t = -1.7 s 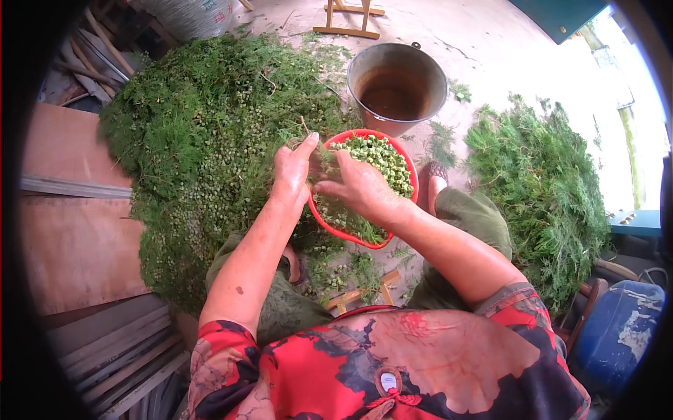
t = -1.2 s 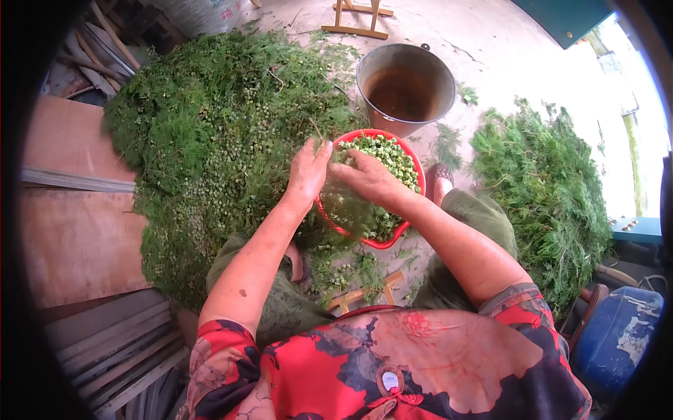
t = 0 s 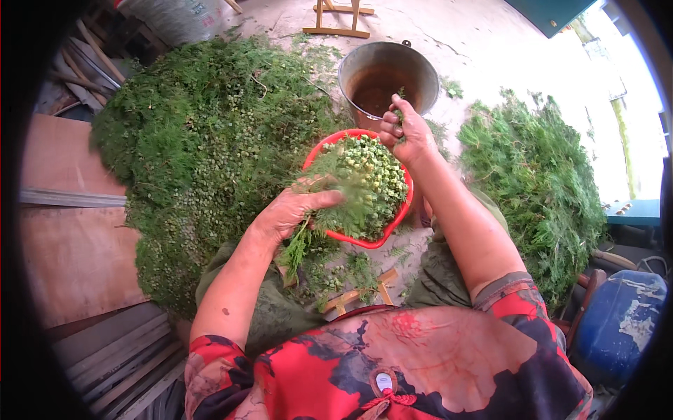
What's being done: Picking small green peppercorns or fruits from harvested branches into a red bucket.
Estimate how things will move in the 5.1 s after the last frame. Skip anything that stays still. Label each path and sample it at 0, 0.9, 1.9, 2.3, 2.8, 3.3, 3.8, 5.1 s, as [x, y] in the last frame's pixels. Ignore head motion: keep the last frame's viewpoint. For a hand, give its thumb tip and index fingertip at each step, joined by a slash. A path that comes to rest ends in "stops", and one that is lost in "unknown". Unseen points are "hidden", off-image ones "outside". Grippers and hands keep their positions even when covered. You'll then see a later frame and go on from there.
leafy green branch with woody stem: [328, 205] [320, 195] [339, 229] [501, 206] hidden hidden hidden hidden
left hand: [343, 194]/[342, 183] [325, 171]/[323, 167] [333, 179]/[340, 172] [334, 233]/[331, 219] [366, 203]/[359, 170] [359, 231]/[357, 199] [372, 215]/[364, 180] [305, 191]/[303, 185]
right hand: [390, 103]/[389, 115] [333, 172]/[330, 164] [328, 210]/[337, 176] [527, 173]/[515, 161] [515, 265]/[514, 264] [554, 190]/[549, 185] [470, 111]/[460, 111] [441, 103]/[431, 105]

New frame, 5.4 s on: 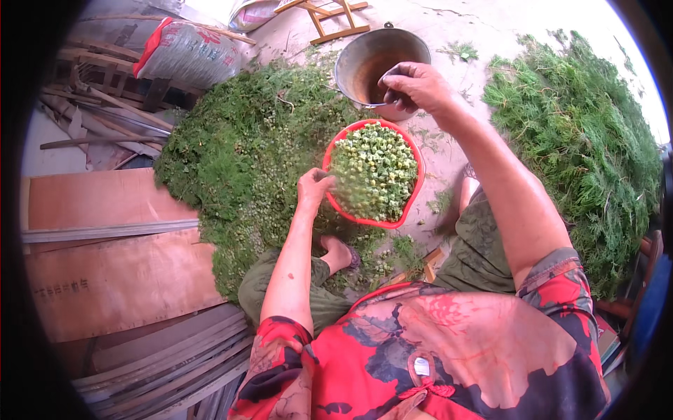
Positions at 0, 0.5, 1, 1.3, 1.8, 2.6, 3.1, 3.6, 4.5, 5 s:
red plastic bucket of green fruits: [373, 173] [373, 173] [373, 173] [373, 173] [385, 171] [367, 175] [367, 175] [379, 204] [472, 55] [452, 56]
small green sprig: [347, 189] [352, 182] [363, 193] [323, 213] hidden hidden hidden hidden hidden hidden
left hand: [332, 179]/[327, 179] [339, 172]/[336, 166] [348, 188]/[343, 185] [314, 214]/[308, 206] [261, 199]/[253, 196] [281, 168]/[276, 165] [287, 170]/[283, 167] [290, 165]/[286, 162] [298, 179]/[294, 174] [296, 188]/[295, 177]
right hand: [387, 81]/[383, 86] [340, 169]/[347, 172] [341, 175]/[343, 168] [363, 159]/[360, 153] [423, 172]/[427, 160] [367, 149]/[363, 161] [363, 158]/[368, 177] [374, 163]/[384, 178] [495, 28]/[498, 34] [450, 44]/[448, 38]

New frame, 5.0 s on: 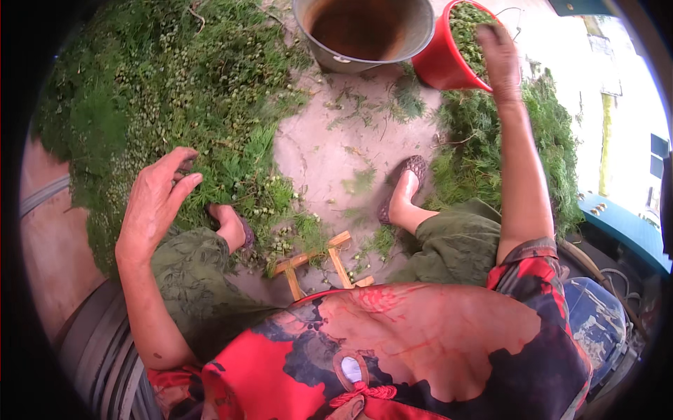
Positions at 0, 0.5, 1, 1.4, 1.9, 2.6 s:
clump of loose green foliage: [289, 215] [289, 215] [275, 196] [204, 157] [201, 139] [174, 137]
left hand: [195, 179]/[192, 156] [177, 229]/[173, 198] [184, 212]/[181, 184] [175, 224]/[169, 198] [183, 222]/[176, 194] [194, 230]/[186, 201]
right hand: [473, 37]/[471, 29] [305, 190]/[305, 186] [279, 217]/[274, 207] [230, 159]/[228, 147] [205, 150]/[209, 149] [274, 106]/[285, 87]

